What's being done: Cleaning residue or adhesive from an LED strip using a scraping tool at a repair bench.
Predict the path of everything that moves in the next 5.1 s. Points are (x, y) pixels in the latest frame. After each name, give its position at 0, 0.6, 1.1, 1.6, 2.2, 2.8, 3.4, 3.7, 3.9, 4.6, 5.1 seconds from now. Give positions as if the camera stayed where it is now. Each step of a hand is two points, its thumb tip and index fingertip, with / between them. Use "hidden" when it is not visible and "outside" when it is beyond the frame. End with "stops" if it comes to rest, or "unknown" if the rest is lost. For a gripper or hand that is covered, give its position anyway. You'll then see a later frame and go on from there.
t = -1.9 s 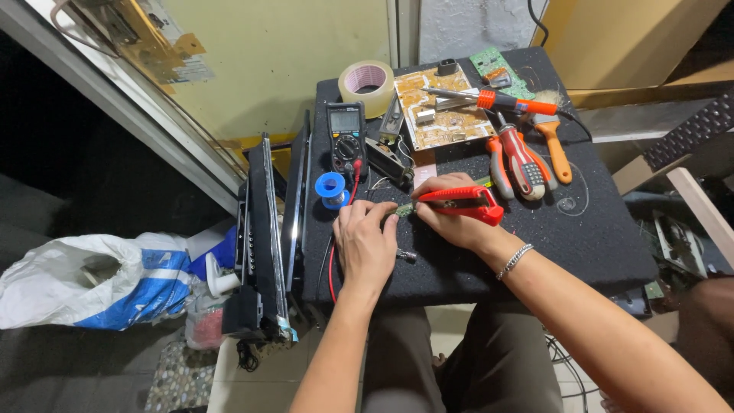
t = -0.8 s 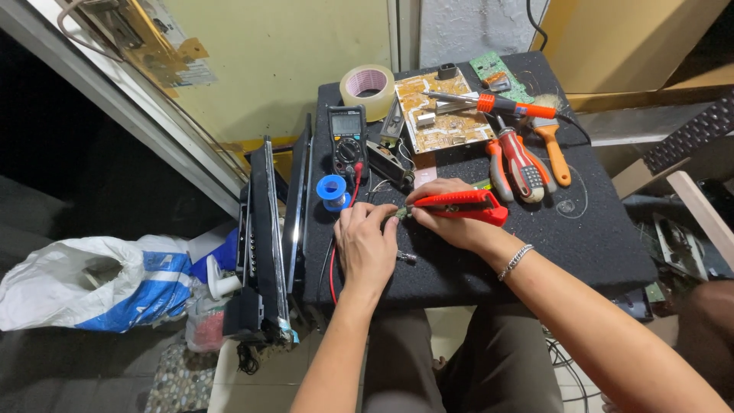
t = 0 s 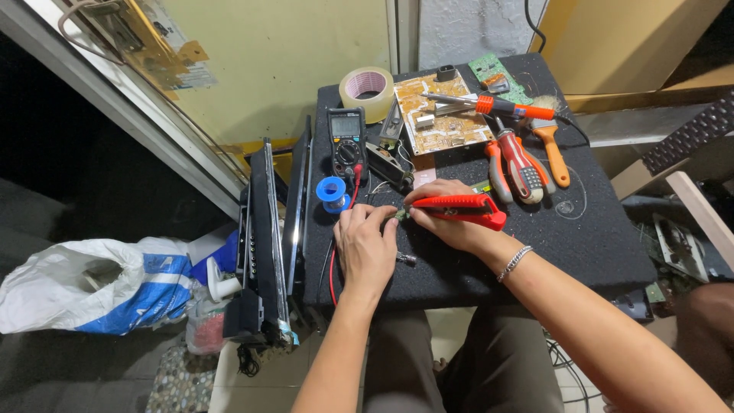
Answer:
red utility knife: (459, 208) (459, 207) (459, 207) (460, 206) (460, 206) (466, 199) (471, 190) (474, 185) (466, 194) stops

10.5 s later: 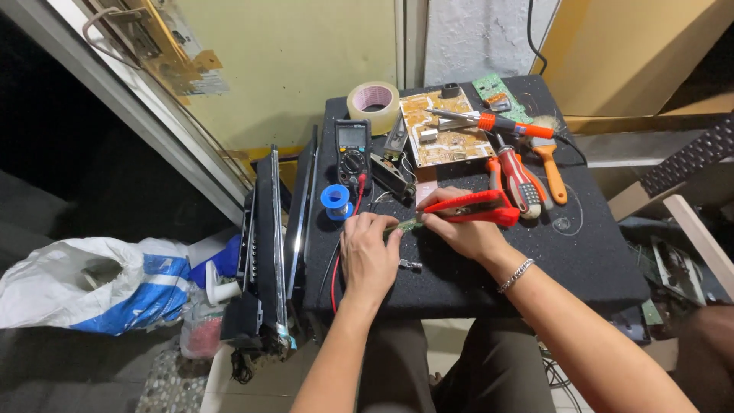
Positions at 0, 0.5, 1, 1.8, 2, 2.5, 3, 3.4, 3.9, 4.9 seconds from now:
red utility knife: (470, 208) (478, 221) (527, 240) (521, 275) (525, 273) (542, 176) outside outside outside outside
green LED circuit strip with wires: (409, 224) (419, 226) (425, 240) (384, 212) (402, 182) (415, 58) outside outside outside outside
left hand: (399, 232)/(397, 226) (400, 238)/(397, 230) (385, 263)/(383, 251) (370, 274)/(370, 265) (393, 244)/(399, 237) (410, 103)/(428, 92) outside outside outside outside
right hand: (417, 219)/(417, 213) (431, 198)/(430, 182) (493, 202)/(503, 179) (544, 240)/(524, 222) (536, 237)/(537, 215) (541, 127)/(537, 97) outside outside outside outside

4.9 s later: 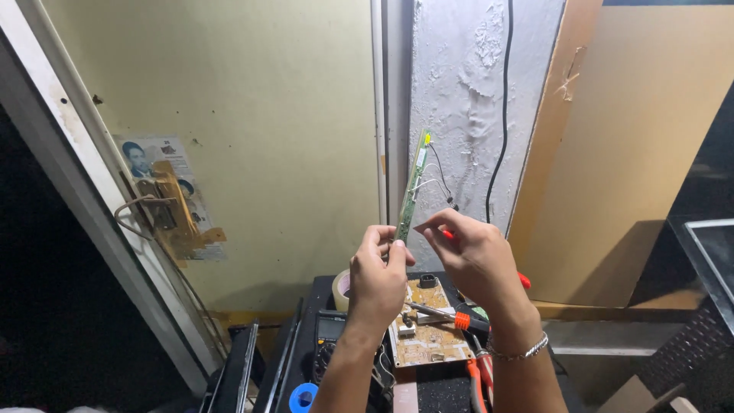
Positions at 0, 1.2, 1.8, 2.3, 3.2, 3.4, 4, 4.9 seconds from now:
red utility knife: (453, 237) (447, 239) (462, 316) (460, 314) (464, 323) (453, 319) (441, 318) (437, 311)
green LED circuit strip with wires: (412, 195) (412, 194) (405, 187) (407, 187) (406, 188) (401, 183) stops
right hand: (427, 233)/(423, 230) (423, 234)/(414, 227) (418, 228)/(409, 229) (418, 231)/(409, 231) (411, 240)/(402, 242) (407, 236)/(400, 237) stops

